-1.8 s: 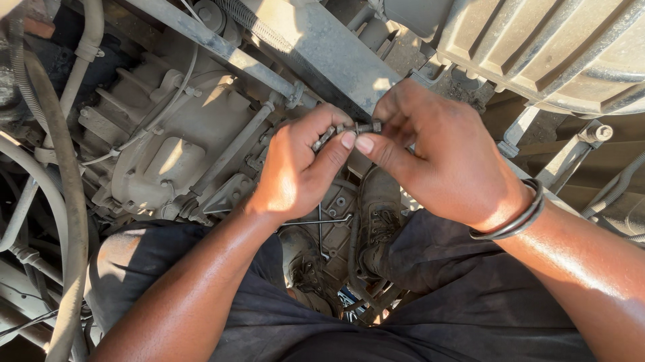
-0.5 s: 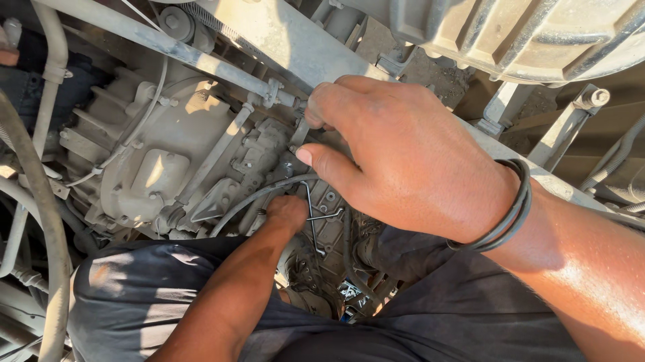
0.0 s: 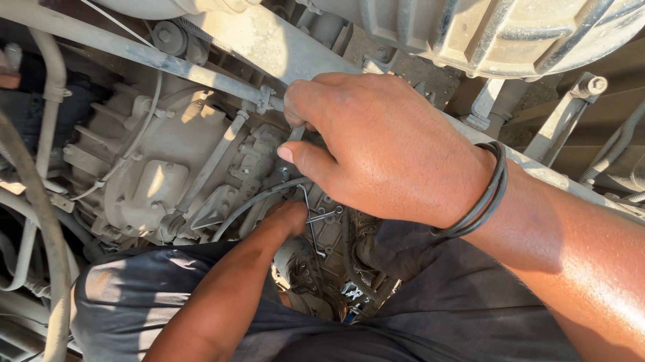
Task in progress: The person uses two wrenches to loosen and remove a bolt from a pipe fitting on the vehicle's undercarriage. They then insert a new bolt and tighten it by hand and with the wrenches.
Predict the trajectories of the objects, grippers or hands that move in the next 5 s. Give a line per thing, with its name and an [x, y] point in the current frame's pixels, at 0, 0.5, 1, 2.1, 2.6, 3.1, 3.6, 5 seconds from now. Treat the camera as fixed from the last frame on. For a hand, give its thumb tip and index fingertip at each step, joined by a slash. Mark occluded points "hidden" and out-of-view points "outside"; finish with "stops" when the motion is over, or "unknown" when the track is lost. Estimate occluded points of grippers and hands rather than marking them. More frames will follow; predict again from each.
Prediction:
steel offset ring wrench: [316, 217] [303, 170] hidden [274, 108] [276, 104] [277, 103] [277, 104] [276, 110]
small steel wrench: hidden hidden [219, 115] hidden hidden [229, 115] [233, 69] hidden
left hand: [296, 225]/[298, 221] [294, 184]/[293, 173] [229, 125]/[236, 122] [236, 91]/[237, 93] [246, 86]/[247, 91] [244, 88]/[244, 88] [244, 67]/[243, 69] [259, 79]/[257, 77]
right hand: [287, 153]/[311, 126] [333, 182]/[325, 159] [299, 143]/[306, 146] [278, 130]/[276, 131] [279, 124]/[280, 133] [279, 123]/[281, 136] [280, 126]/[282, 137] [273, 123]/[271, 131]

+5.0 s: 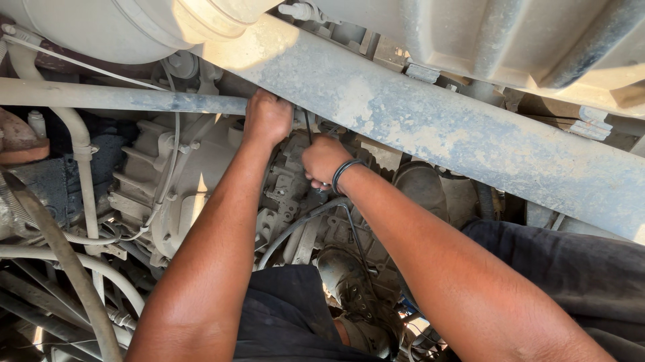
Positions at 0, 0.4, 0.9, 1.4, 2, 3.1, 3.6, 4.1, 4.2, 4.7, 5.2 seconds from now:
steel offset ring wrench: [309, 139] [310, 143] [313, 140] [304, 144] [303, 148] [298, 147] [303, 143] [309, 142] [305, 146] [301, 143] [301, 140]
right hand: [308, 156]/[307, 166] [305, 161]/[304, 153] [308, 149]/[307, 150] [302, 149]/[293, 145] [299, 166]/[295, 153] [293, 163]/[300, 165] [299, 165]/[311, 164] [302, 164]/[314, 163] [303, 163]/[313, 162] [301, 165]/[306, 160] [299, 167]/[307, 159]

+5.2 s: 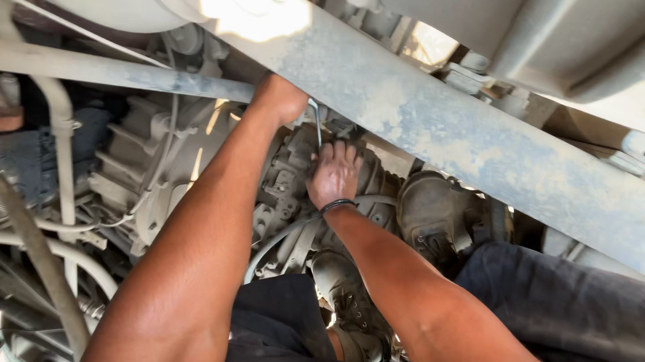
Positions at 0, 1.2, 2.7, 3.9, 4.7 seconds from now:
steel offset ring wrench: [319, 139] [341, 133] [321, 133] [325, 152] [319, 175]
left hand: [310, 84]/[305, 75] [306, 87]/[304, 90] [305, 88]/[303, 92] [301, 95]/[296, 91] [306, 92]/[307, 89]
right hand: [314, 168]/[324, 160] [331, 135]/[337, 137] [321, 164]/[329, 138] [319, 148]/[319, 147] [317, 161]/[328, 150]

